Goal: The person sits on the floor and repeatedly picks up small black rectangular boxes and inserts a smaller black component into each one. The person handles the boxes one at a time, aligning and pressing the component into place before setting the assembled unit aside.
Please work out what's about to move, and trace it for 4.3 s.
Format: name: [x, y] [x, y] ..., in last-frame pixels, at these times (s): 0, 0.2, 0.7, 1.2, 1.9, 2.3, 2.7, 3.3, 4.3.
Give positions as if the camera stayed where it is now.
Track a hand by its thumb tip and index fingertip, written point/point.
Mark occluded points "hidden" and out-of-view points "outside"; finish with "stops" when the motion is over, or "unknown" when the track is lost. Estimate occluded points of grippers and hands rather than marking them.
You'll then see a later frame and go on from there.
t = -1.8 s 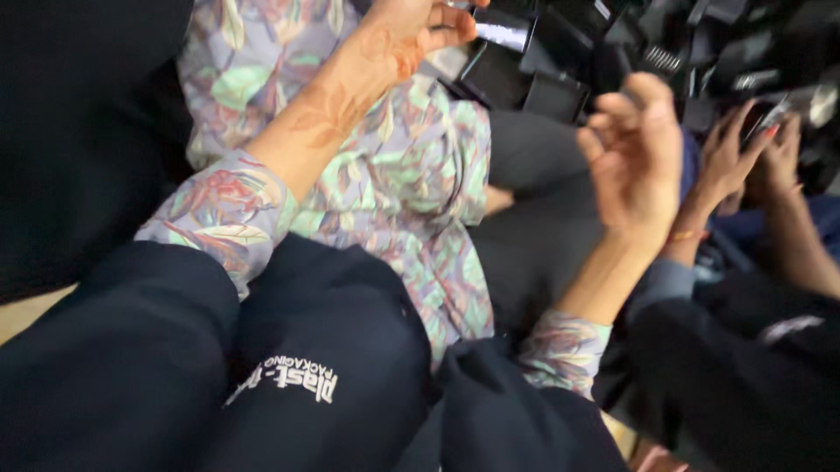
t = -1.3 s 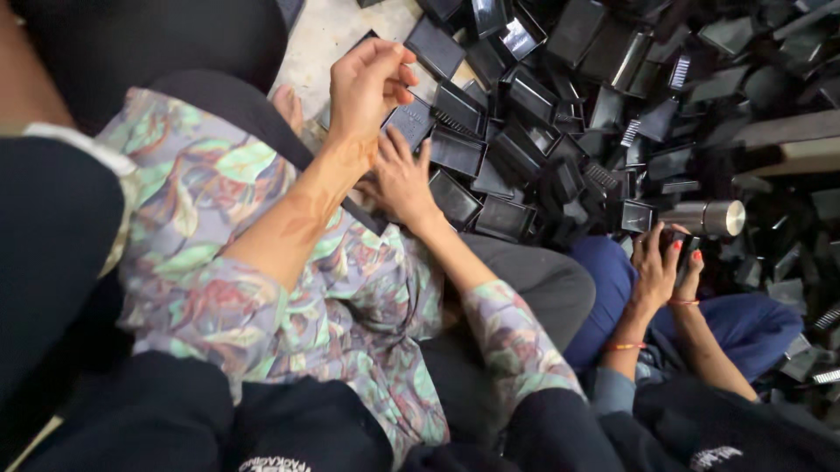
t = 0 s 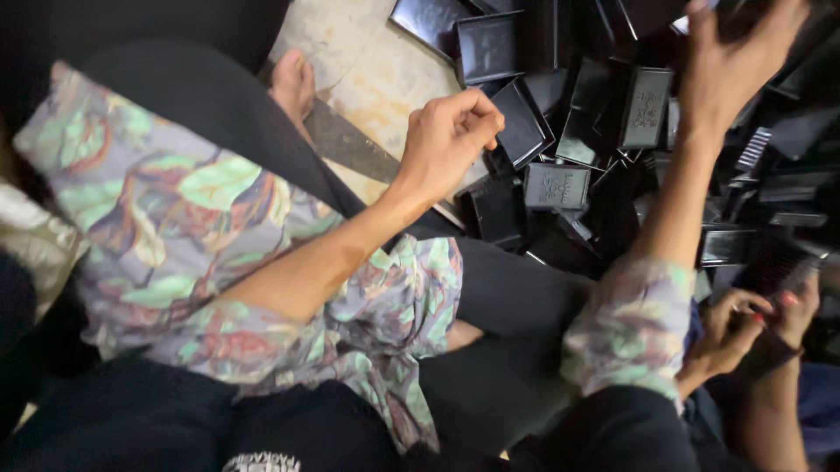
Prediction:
black plastic box: hidden [539, 102] [468, 148] [470, 155] [477, 144] [482, 132] [458, 115] [463, 122] [478, 114]
left hand: [498, 119]/[495, 125] [494, 101]/[493, 107] [486, 43]/[511, 42] [487, 58]/[520, 73] [477, 66]/[506, 78] [472, 55]/[504, 74] [464, 45]/[490, 43] [456, 14]/[478, 24] [521, 63]/[516, 42]
right hand: [663, 18]/outside [517, 114]/[561, 29] [497, 127]/[533, 79] [497, 125]/[531, 82] outside/[798, 262] outside/[802, 263] [685, 238]/[709, 180] [486, 118]/[527, 73] [517, 74]/[533, 36]

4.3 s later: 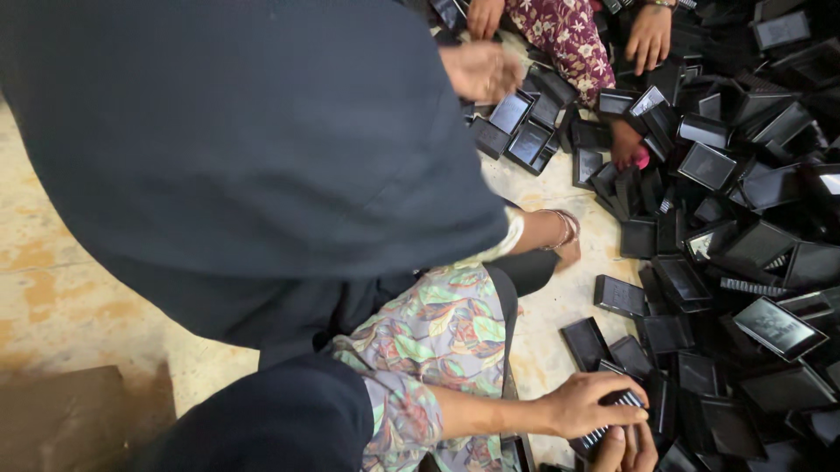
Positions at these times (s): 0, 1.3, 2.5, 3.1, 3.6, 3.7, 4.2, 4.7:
black plastic box: [606, 422] [625, 428] outside stops
black plastic box: hidden hidden [584, 418] [580, 385] [576, 420] [579, 430] [582, 436] [585, 417]
left hand: [641, 418]/[637, 405] [617, 381]/[623, 392] [604, 425]/[585, 381] [609, 382]/[597, 387] [610, 425]/[595, 417] [612, 434]/[596, 424] [598, 398]/[607, 420] [592, 370]/[604, 396]
right hand: [619, 429]/[638, 415] [613, 449]/[647, 437] [572, 440]/[575, 435] [622, 459]/[617, 436] [695, 369]/[710, 358] unknown

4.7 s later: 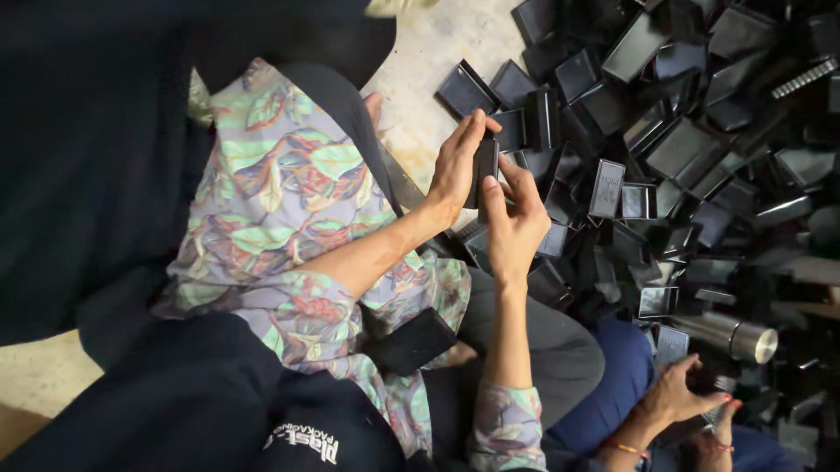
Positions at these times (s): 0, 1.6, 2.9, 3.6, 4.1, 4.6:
black plastic box: [483, 168] hidden [395, 348] stops
black plastic box: hidden hidden [495, 172] [489, 158] [519, 158] [545, 202]
left hand: [476, 115]/[496, 135] [515, 285]/[500, 277] [501, 139]/[508, 145] [482, 112]/[501, 125] [509, 120]/[524, 118] [536, 167]/[532, 157]
right hand: [494, 181]/[503, 160] [589, 239]/[562, 238] [591, 72]/[632, 54] [484, 194]/[509, 165] [514, 197]/[545, 174] [547, 217]/[563, 206]

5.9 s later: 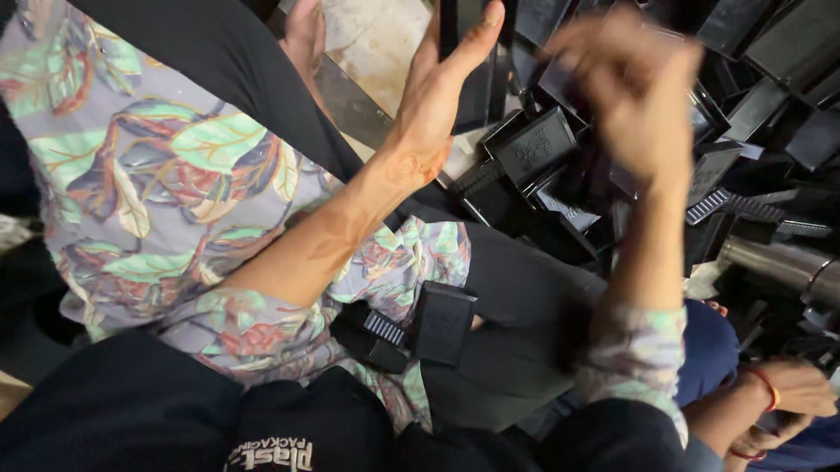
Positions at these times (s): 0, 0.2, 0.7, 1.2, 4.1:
black plastic box: [472, 66] [502, 79] [487, 101] [487, 100] [421, 311]
left hand: [490, 20]/[497, 3] [486, 14]/[524, 12] [477, 11]/[520, 25] [498, 6]/[541, 18] [516, 73]/[532, 81]

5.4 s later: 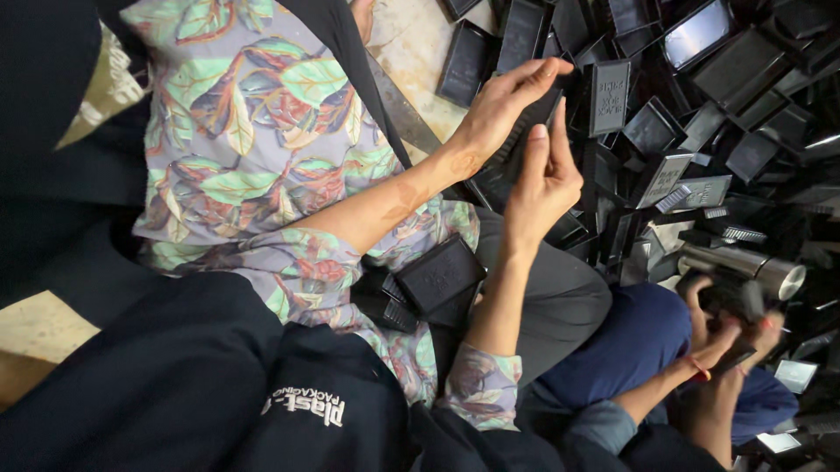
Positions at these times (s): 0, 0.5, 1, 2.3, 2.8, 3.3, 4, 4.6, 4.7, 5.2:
black plastic box: [391, 287] [391, 287] [391, 287] [391, 287] [391, 287] [418, 299] hidden hidden hidden hidden
black plastic box: [450, 304] [450, 304] [450, 304] [465, 266] [571, 341] hidden hidden hidden hidden hidden
black plastic box: [440, 273] [440, 273] [440, 273] [484, 256] [596, 344] hidden hidden hidden hidden hidden
black plastic box: [532, 128] [514, 111] [565, 148] [513, 233] [626, 327] hidden hidden hidden hidden hidden
left hand: [549, 69]/[569, 73] [517, 51]/[535, 79] [576, 101]/[552, 104] [513, 210]/[500, 209] [507, 287]/[517, 241] [408, 308]/[450, 266] unknown
right hand: [543, 129]/[567, 103] [493, 133]/[537, 93] [566, 184]/[570, 174] [524, 262]/[530, 225] [626, 375]/[639, 364] [585, 461]/[683, 424] outside [484, 199]/[489, 187] [474, 191]/[495, 155] [480, 123]/[513, 50]

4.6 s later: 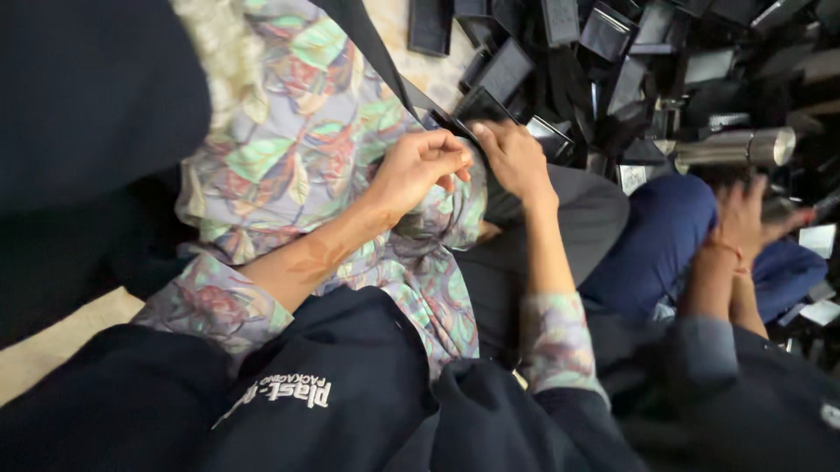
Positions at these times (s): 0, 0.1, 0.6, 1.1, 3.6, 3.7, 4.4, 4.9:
left hand: [465, 154]/[467, 162] [463, 151]/[466, 159] [467, 160]/[468, 167] [467, 167]/[469, 170] [568, 66]/[554, 22] [519, 125]/[491, 108] [485, 154]/[467, 136] [560, 57]/[545, 31]
right hand: [474, 140]/[477, 130] [464, 138]/[474, 100] [453, 74]/outside outside [745, 170]/[770, 142] [740, 163]/[757, 136] [719, 152]/[721, 115] [633, 125]/[651, 115]

